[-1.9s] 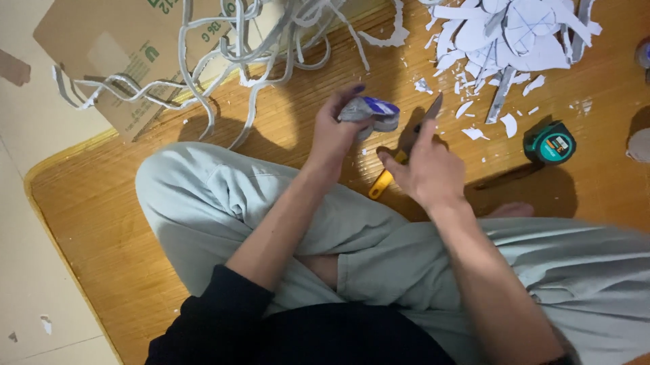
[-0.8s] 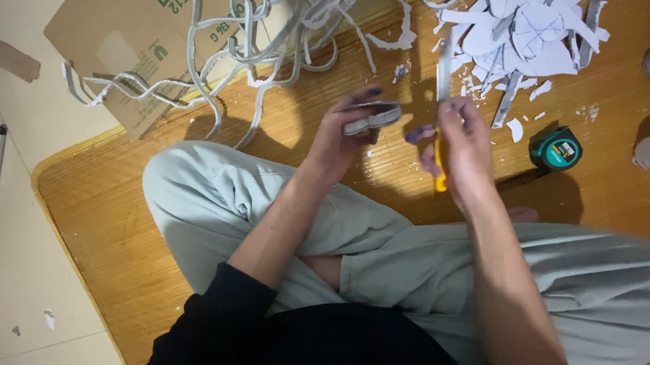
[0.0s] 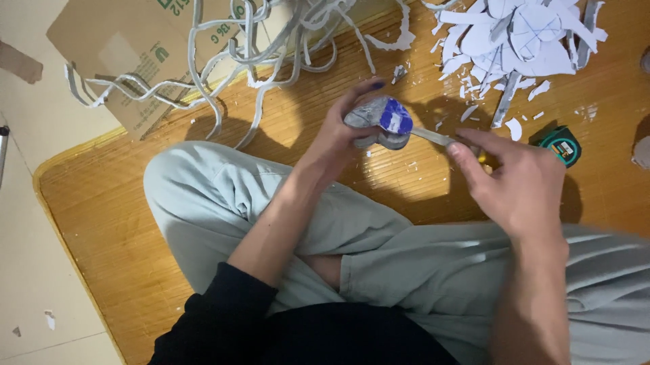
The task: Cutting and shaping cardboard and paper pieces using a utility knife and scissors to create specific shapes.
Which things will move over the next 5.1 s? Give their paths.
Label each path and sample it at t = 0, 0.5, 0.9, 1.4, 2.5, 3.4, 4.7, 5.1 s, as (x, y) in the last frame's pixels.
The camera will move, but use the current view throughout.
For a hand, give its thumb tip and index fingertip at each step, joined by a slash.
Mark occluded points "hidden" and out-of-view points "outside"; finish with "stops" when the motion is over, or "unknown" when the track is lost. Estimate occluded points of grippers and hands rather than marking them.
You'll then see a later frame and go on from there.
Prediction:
yellow utility knife: (459, 149) (427, 145) (434, 156) (436, 166) (445, 167) (443, 167) (452, 178) (423, 164)
heart-shaped cardboard piece with rim: (379, 122) (384, 122) (387, 131) (386, 138) (385, 144) (387, 146) (387, 152) (379, 128)
left hand: (382, 136)/(382, 80) (394, 141)/(393, 88) (391, 149)/(399, 102) (394, 145)/(404, 110) (396, 158)/(406, 109) (388, 176)/(401, 119) (393, 164)/(415, 124) (396, 132)/(402, 94)
right hand: (454, 148)/(470, 130) (434, 155)/(436, 139) (422, 158)/(428, 128) (423, 166)/(417, 144) (424, 165)/(413, 142) (425, 169)/(423, 174) (426, 180)/(420, 155) (404, 153)/(395, 132)

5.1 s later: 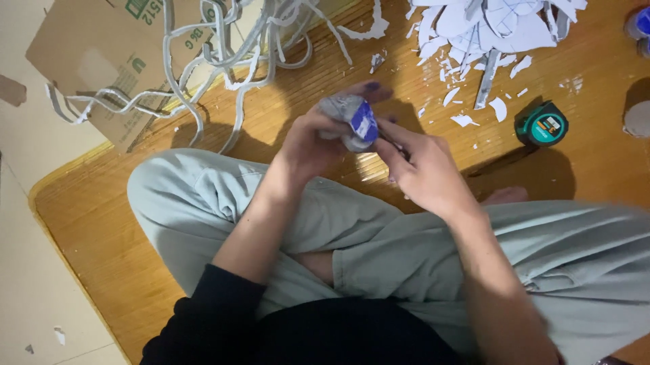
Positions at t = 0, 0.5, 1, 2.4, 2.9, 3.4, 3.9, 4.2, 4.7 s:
yellow utility knife: (402, 152) (398, 174) (384, 146) (391, 145) (388, 139) (387, 134) (379, 152) (372, 153) (371, 155)
heart-shaped cardboard piece with rim: (350, 121) (352, 127) (348, 122) (357, 127) (368, 125) (351, 99) (350, 106) stops
left hand: (366, 123)/(371, 83) (349, 115)/(355, 110) (350, 110)/(344, 101) (354, 115)/(337, 110) (352, 107)/(363, 102) (371, 116)/(351, 77) (310, 95)/(366, 94) (311, 94)/(346, 88) (314, 92)/(345, 92)
right hand: (382, 143)/(372, 122) (383, 151)/(365, 147) (396, 155)/(382, 144) (390, 151)/(392, 145) (392, 144)/(385, 130) (389, 127)/(379, 145) (360, 142)/(378, 93) (353, 151)/(370, 102) (353, 153)/(363, 109)

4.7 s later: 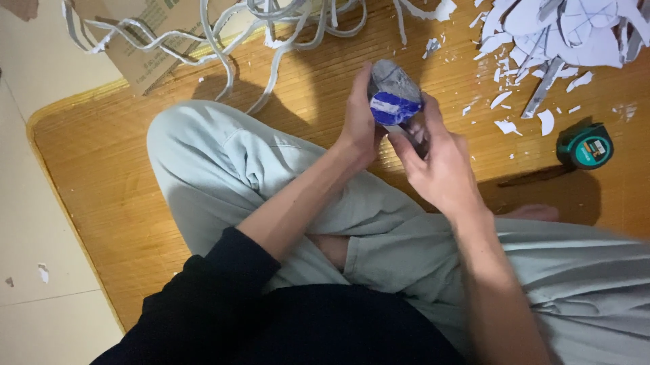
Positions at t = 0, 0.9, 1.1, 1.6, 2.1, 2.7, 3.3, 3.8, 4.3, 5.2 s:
yellow utility knife: (416, 144) (429, 148) (431, 150) (432, 146) (428, 143) (419, 136) (412, 131) (430, 173) (411, 144) (415, 142)
heart-shaped cardboard piece with rim: (394, 93) (387, 77) (391, 78) (408, 94) (406, 93) (400, 98) (396, 98) (390, 87) (365, 61) (370, 65)
left hand: (364, 66)/(392, 73) (357, 49)/(396, 52) (358, 53)/(394, 49) (378, 65)/(419, 64) (377, 68)/(417, 81) (376, 62)/(412, 88) (369, 68)/(404, 95) (359, 66)/(398, 81) (325, 47)/(368, 45) (336, 49)/(378, 55)
right hand: (397, 138)/(418, 93) (411, 160)/(445, 88) (401, 152)/(449, 85) (409, 139)/(435, 85) (409, 132)/(428, 93) (407, 136)/(412, 107) (410, 136)/(417, 112) (408, 125)/(407, 148) (408, 137)/(417, 174) (408, 134)/(419, 174)

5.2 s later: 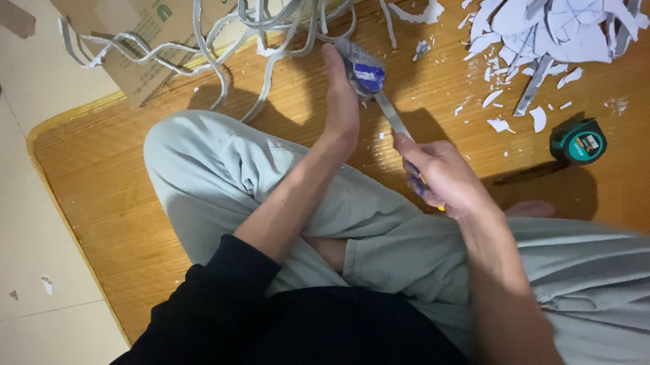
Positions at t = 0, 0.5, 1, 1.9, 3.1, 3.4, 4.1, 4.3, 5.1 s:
yellow utility knife: (406, 144) (412, 145) (419, 133) (414, 126) (446, 129) (409, 153) stops
heart-shaped cardboard piece with rim: (361, 69) (378, 76) (378, 83) (384, 81) (347, 65) (399, 98) (406, 118) (406, 120) (401, 125)
left hand: (326, 56)/(368, 59) (348, 55)/(389, 52) (347, 57)/(390, 69) (355, 60)/(388, 54) (345, 48)/(351, 45) (418, 76)/(410, 92) (412, 78)/(417, 116) (413, 79)/(417, 116) (405, 79)/(414, 117)
right hand: (400, 136)/(412, 175) (409, 126)/(421, 165) (408, 135)/(424, 172) (405, 127)/(396, 151) (433, 137)/(458, 159) (388, 125)/(425, 88) (417, 127)/(430, 133) (423, 127)/(435, 140) (427, 130)/(434, 141)

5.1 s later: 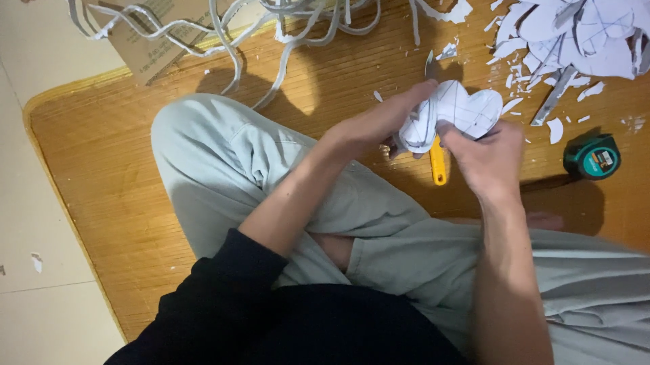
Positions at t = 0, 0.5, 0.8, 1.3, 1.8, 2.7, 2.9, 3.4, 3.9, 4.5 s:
heart-shaped cardboard piece with rim: (418, 125) (416, 121) (414, 122) (413, 125) (412, 128) (434, 109) (438, 95) (443, 96) (438, 91) (430, 77)
flat heart-shaped paper cutout: (467, 111) (473, 104) (476, 107) (478, 110) (482, 118) (501, 86) (508, 84) stops
left hand: (429, 77)/(432, 117) (424, 72)/(430, 111) (428, 78)/(431, 117) (425, 78)/(430, 120) (426, 87)/(438, 116) (421, 78)/(437, 97) (431, 58)/(433, 54) (437, 86)/(441, 68) (419, 73)/(420, 71) (408, 63)/(412, 55)
right hand: (446, 132)/(452, 144) (452, 122)/(447, 135) (450, 121)/(447, 135) (455, 123)/(449, 140) (457, 144)/(457, 143) (497, 97)/(498, 99) (435, 116)/(446, 116) (418, 124)/(431, 130) (418, 119)/(432, 124) (479, 97)/(478, 91)

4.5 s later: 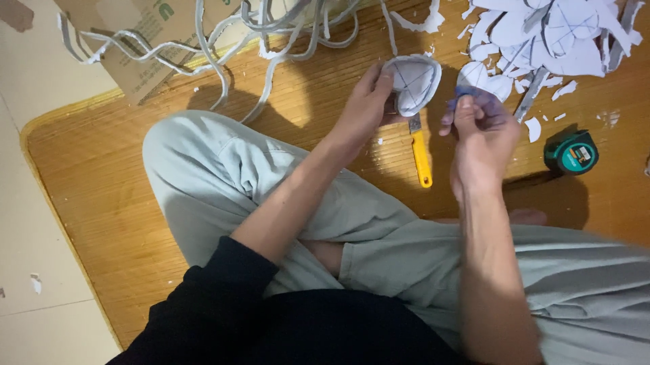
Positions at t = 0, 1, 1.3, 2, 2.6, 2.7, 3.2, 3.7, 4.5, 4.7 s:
heart-shaped cardboard piece with rim: (412, 83) (411, 85) (420, 92) (421, 86) (424, 92) (420, 94) (423, 96) (421, 102) (411, 89) (413, 91)
left hand: (389, 71)/(394, 63) (389, 74)/(385, 63) (398, 82)/(407, 72) (396, 79)/(399, 61) (405, 106)/(410, 87) (407, 110)/(413, 106) (414, 113)/(422, 107) (423, 109)/(413, 135) (412, 83)/(404, 84) (417, 135)/(406, 49)
right hand: (459, 100)/(458, 95) (407, 128)/(411, 113) (412, 129)/(418, 123) (425, 109)/(434, 103) (426, 107)/(416, 120) (427, 106)/(420, 116) (435, 104)/(415, 117) (427, 107)/(424, 118) (437, 106)/(435, 102) (438, 102)/(436, 104)

